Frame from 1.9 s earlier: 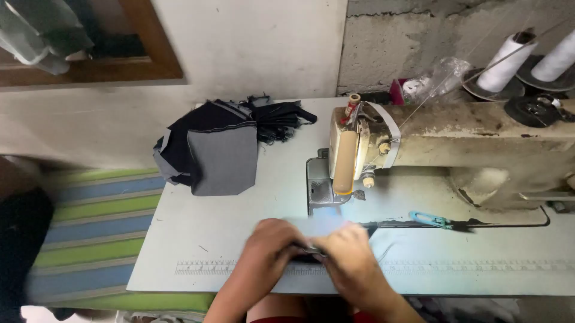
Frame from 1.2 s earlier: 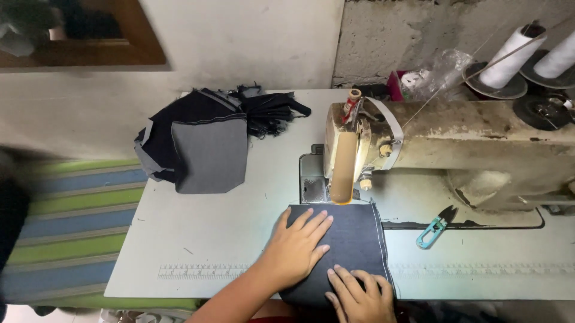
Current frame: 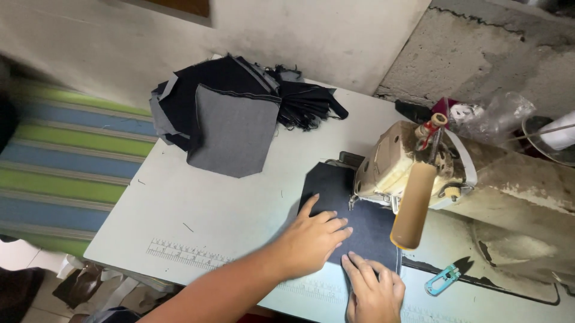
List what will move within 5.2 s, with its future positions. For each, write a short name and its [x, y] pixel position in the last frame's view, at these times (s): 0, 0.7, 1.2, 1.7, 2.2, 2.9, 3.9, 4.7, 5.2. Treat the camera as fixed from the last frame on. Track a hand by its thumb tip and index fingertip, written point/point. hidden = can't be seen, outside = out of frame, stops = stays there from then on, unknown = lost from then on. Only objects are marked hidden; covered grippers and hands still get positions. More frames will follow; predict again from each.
dark denim pocket piece: [349, 218] [347, 184] [345, 165] stops
dark denim pocket piece: [234, 131] [234, 131] [234, 131] [285, 258] [323, 267] [322, 253] [314, 251] [321, 253] [310, 294]
left hand: [334, 242]/[349, 231] [331, 234]/[346, 219] [297, 167]/[301, 162] [307, 317]/[306, 259] [278, 285]/[280, 277] [285, 249]/[293, 235] [318, 260]/[321, 234] [281, 235]/[279, 221] outside/[306, 282]
right hand: [360, 292]/[345, 256] [365, 256]/[351, 224] [360, 259]/[360, 240] [311, 312]/[323, 268] [368, 291]/[371, 274] [363, 270]/[356, 245] unknown

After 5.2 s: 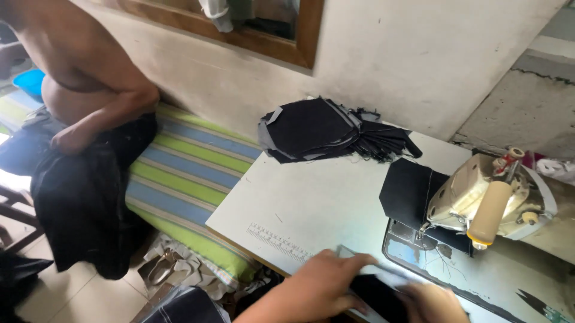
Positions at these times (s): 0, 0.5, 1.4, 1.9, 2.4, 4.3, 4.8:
dark denim pocket piece: [415, 197] [415, 197] [415, 197] [415, 197] [415, 197] [415, 197] [384, 173]
dark denim pocket piece: [377, 289] [399, 296] [404, 289] [423, 284] [418, 279] [430, 217] [408, 207]
left hand: [366, 308]/[378, 270] [383, 305]/[406, 304] [399, 286]/[412, 261] [407, 265]/[418, 252] [409, 260]/[421, 247] [418, 210]/[426, 202] [388, 212]/[389, 208]
right hand: [401, 295]/[401, 290] [428, 280]/[437, 267] outside/[402, 309] outside/[407, 308] outside/[399, 314] unknown

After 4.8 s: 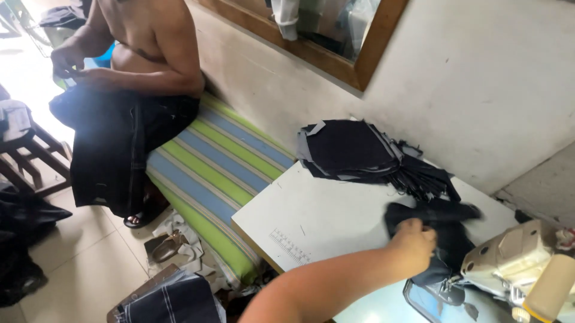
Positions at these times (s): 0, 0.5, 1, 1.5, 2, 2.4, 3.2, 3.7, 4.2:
dark denim pocket piece: [431, 215] hidden hidden hidden outside outside outside outside outside
dark denim pocket piece: [445, 256] outside outside outside [447, 317] [454, 298] [460, 258] [472, 245] [472, 245]
left hand: [423, 256]/[423, 252] outside/[436, 322] outside/[461, 311] [447, 321]/[463, 300] [438, 319]/[452, 306] [437, 315]/[451, 308] [442, 292]/[424, 261] outside/[456, 306] [442, 311]/[458, 295]

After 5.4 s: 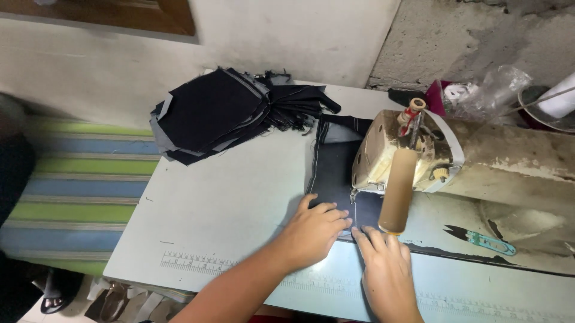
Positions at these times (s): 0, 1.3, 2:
dark denim pocket piece: [346, 190] [337, 165] [309, 204]
dark denim pocket piece: [343, 128] [329, 131] [310, 146]
turquoise thread snips: [482, 240] hidden [374, 230]
left hand: [338, 230]/[350, 222] [355, 206]/[328, 182] [307, 242]/[310, 229]

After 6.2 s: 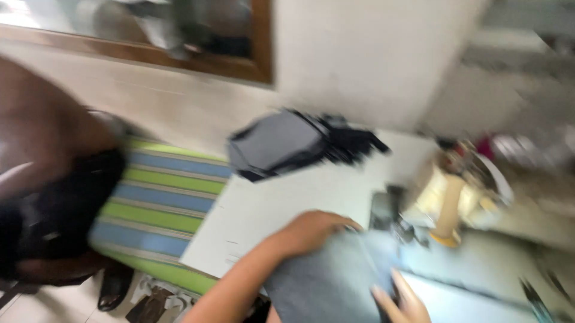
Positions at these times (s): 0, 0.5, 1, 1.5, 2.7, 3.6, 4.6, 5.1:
dark denim pocket piece: [331, 280] [343, 283] [345, 281] [357, 273] [357, 244] [365, 206] [364, 183] [362, 186]
left hand: [327, 236]/[362, 233] [388, 239]/[380, 222] [380, 241]/[377, 236] [401, 283]/[404, 251] [393, 288]/[403, 264] [382, 257]/[396, 264] [380, 220]/[390, 222] [293, 150]/[289, 152]
right hand: [378, 291]/[389, 272] [393, 299]/[389, 264] [396, 300]/[386, 266] outside/[401, 304] [399, 318]/[399, 290] [402, 310]/[399, 285] [408, 299]/[408, 286] unknown

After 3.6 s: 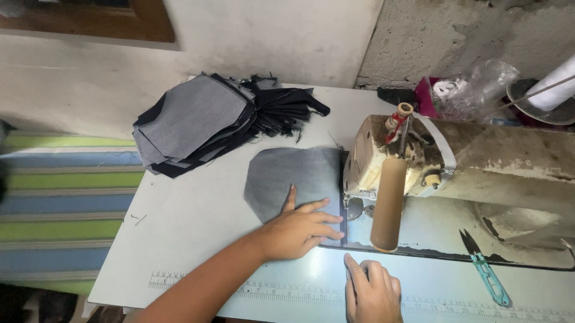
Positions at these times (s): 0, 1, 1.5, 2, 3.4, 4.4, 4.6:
dark denim pocket piece: [295, 193] [295, 160] stops
dark denim pocket piece: [194, 118] [194, 118] [189, 108] [246, 225] [287, 283] [287, 253] [287, 245]
left hand: [324, 238]/[339, 242] [322, 193]/[332, 193] [215, 125]/[212, 126] [263, 229]/[270, 228] [347, 260]/[338, 234] [341, 269]/[346, 238] [334, 277]/[342, 254]
right hand: [351, 281]/[346, 257] [356, 267]/[355, 255] unknown

